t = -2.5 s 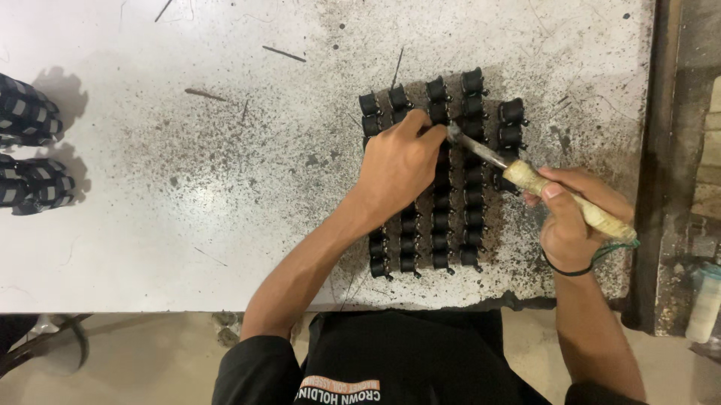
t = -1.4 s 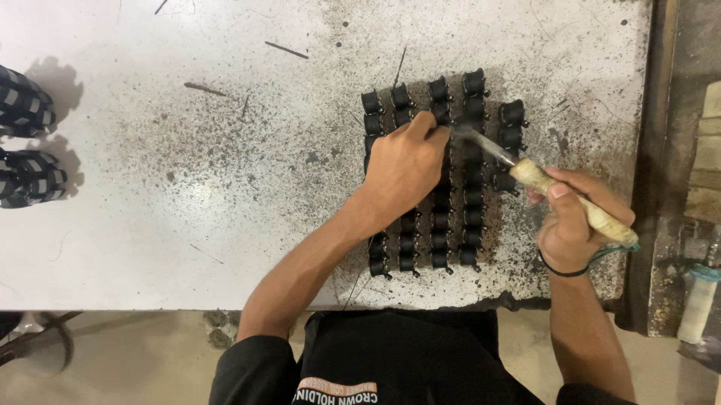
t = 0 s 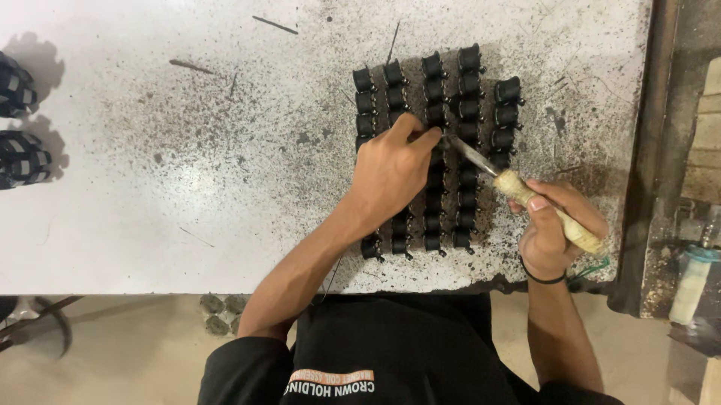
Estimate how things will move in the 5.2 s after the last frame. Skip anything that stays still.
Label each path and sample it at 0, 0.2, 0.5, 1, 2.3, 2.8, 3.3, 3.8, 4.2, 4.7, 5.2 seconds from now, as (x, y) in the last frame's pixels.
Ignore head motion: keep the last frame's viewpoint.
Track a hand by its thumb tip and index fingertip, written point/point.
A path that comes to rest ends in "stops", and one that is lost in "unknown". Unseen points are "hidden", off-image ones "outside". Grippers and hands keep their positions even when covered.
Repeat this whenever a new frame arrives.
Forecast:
soldering iron with cream handle: (524, 195) (526, 193) (526, 196) (532, 194) (522, 220) (525, 220) (527, 222) (524, 222) (549, 222) (518, 227) (534, 240)
thin solder wire: (335, 273) (335, 274) (335, 277) (338, 273) hidden hidden hidden hidden hidden (432, 166) (440, 174)
left hand: (425, 147)/(437, 134) (427, 148)/(438, 133) (434, 152)/(440, 138) (426, 151)/(438, 135) (428, 171)/(438, 153) (429, 178)/(436, 162) (433, 168)/(439, 158) (431, 173)/(437, 161) (431, 164)/(433, 156) (420, 177)/(424, 163) (423, 188)/(429, 172)
right hand: (536, 198)/(531, 189) (542, 198)/(536, 191) (545, 201)/(542, 189) (549, 200)/(548, 187) (537, 227)/(546, 214) (543, 229)/(557, 219) (545, 229)/(549, 217) (546, 230)/(553, 215) (569, 234)/(577, 222) (535, 238)/(548, 226) (559, 256)/(573, 244)

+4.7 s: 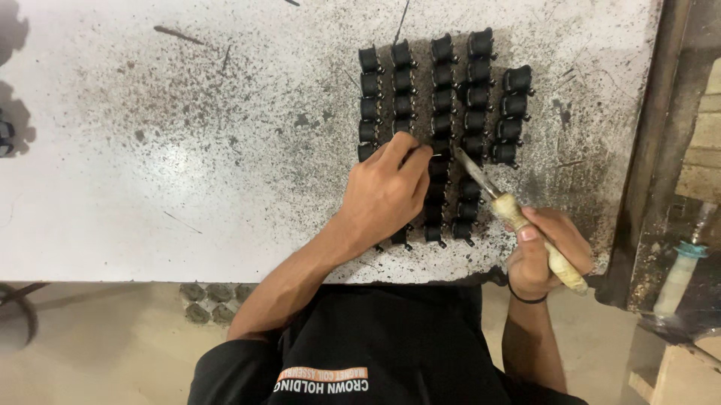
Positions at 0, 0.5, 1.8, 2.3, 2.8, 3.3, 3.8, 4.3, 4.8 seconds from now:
soldering iron with cream handle: (517, 219) (532, 233) (515, 243) (521, 244) (513, 260) (511, 265) (510, 263) (546, 261) (515, 278)
left hand: (423, 167)/(428, 151) (425, 178)/(433, 162) (426, 187)/(440, 168) (432, 182)/(442, 170) (421, 211)/(437, 188) (428, 207)/(439, 191) (422, 205)/(435, 190) (429, 204)/(434, 195) (424, 230)/(433, 212)
right hand: (533, 231)/(547, 219) (556, 249)/(570, 238) (532, 258)/(534, 241) (542, 255)/(542, 239) (532, 272)/(533, 256) (524, 276)/(528, 258) (530, 274)/(533, 256) (562, 276)/(564, 258) (531, 289)/(533, 271)

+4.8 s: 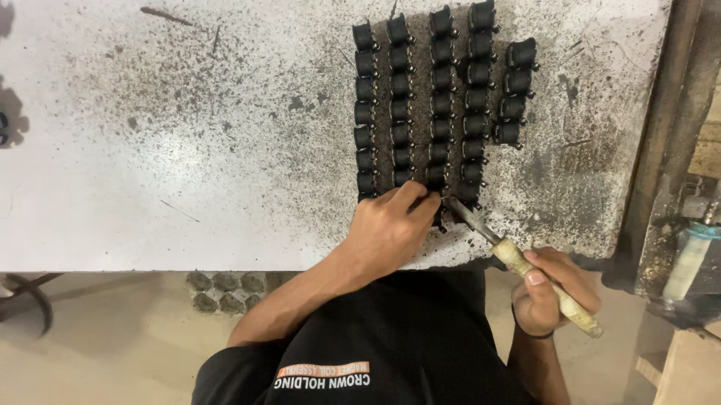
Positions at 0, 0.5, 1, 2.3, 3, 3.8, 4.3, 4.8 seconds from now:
soldering iron with cream handle: (518, 262) (520, 259) (520, 269) (520, 280) (508, 271) (517, 292) (516, 284) (511, 289)
left hand: (425, 215)/(434, 197) (424, 224)/(437, 199) (421, 217)/(434, 197) (421, 232)/(432, 212) (423, 216)/(434, 195) (415, 236)/(429, 215) (419, 245)/(433, 218) (415, 244)/(432, 216)
right hand: (535, 274)/(537, 255) (540, 270)/(534, 253) (529, 283)/(534, 263) (535, 297)/(539, 277) (519, 283)/(522, 264) (530, 305)/(532, 285) (535, 297)/(541, 279) (529, 300)/(527, 282)

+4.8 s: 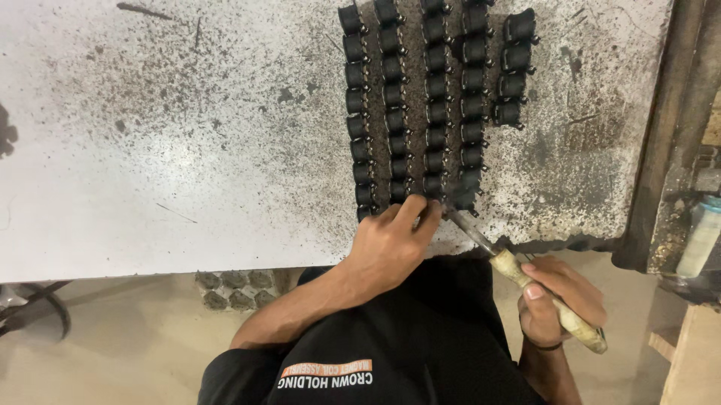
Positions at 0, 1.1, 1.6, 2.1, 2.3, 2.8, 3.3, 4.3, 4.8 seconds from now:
soldering iron with cream handle: (518, 275) (595, 263) (547, 262) (548, 260) (541, 272) (551, 272) (546, 271) (543, 250) (522, 238)
left hand: (418, 233)/(434, 204) (404, 236)/(427, 212) (448, 227)/(465, 199) (450, 227)/(466, 202) (447, 223)/(467, 200) (451, 225)/(465, 199) (446, 223)/(463, 199) (452, 195)/(468, 175) (449, 195)/(459, 177)
right hand: (537, 285)/(534, 266) (631, 284)/(622, 258) (565, 271)/(560, 260) (566, 266)/(561, 257) (557, 279)/(583, 273) (567, 276)/(588, 271) (562, 277)/(583, 272) (553, 263)/(549, 245) (534, 247)/(531, 229)

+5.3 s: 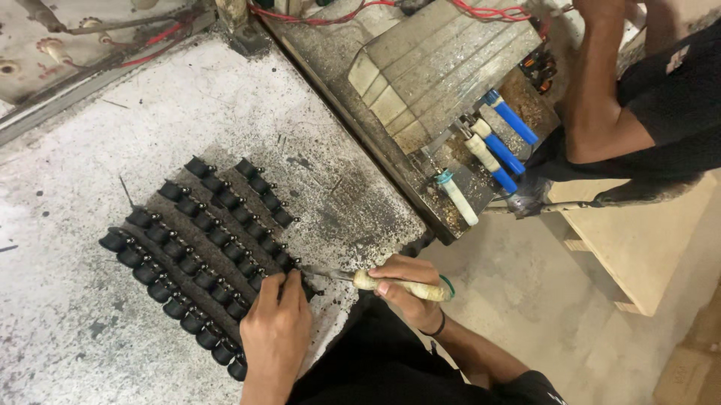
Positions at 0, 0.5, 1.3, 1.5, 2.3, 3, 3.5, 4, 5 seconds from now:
soldering iron with cream handle: (373, 281) (372, 280) (371, 256) (361, 240) (330, 199) (301, 154) (297, 156) (297, 159) (314, 156)
thin solder wire: hidden hidden (243, 327) hidden hidden (200, 338) (202, 338) (208, 333) (198, 335)
left hand: (296, 285)/(295, 273) (291, 284)/(292, 272) (245, 319)/(247, 306) (172, 319)/(173, 305) outside (195, 178)/(197, 170) (201, 169)/(203, 165) (206, 174)/(205, 172) (196, 175)/(195, 173)
right hand: (382, 285)/(372, 273) (381, 283)/(370, 270) (383, 261)/(374, 249) (376, 242)/(365, 230) (336, 205)/(330, 186) (309, 151)/(299, 143) (303, 152)/(295, 146) (305, 153)/(295, 145) (319, 151)/(310, 145)

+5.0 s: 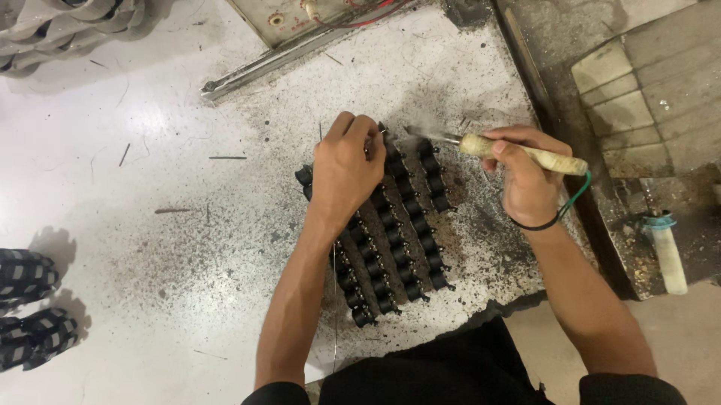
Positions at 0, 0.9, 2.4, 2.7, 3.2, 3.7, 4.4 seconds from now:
soldering iron with cream handle: (490, 149) (453, 154) (447, 151) (446, 151) (454, 144) (468, 159) (498, 190)
thin solder wire: (335, 272) (334, 254) hidden hidden hidden hidden (348, 297)
left hand: (375, 137)/(375, 135) (376, 145)/(379, 140) (373, 138)/(371, 135) (371, 138)/(369, 134) (337, 141)/(337, 130) (345, 154)/(353, 142) (389, 175)/(395, 163)
right hand: (498, 145)/(491, 136) (459, 144)/(451, 136) (454, 148)/(451, 140) (453, 147)/(449, 138) (464, 146)/(459, 133) (494, 163)/(475, 144) (496, 184)/(491, 175)

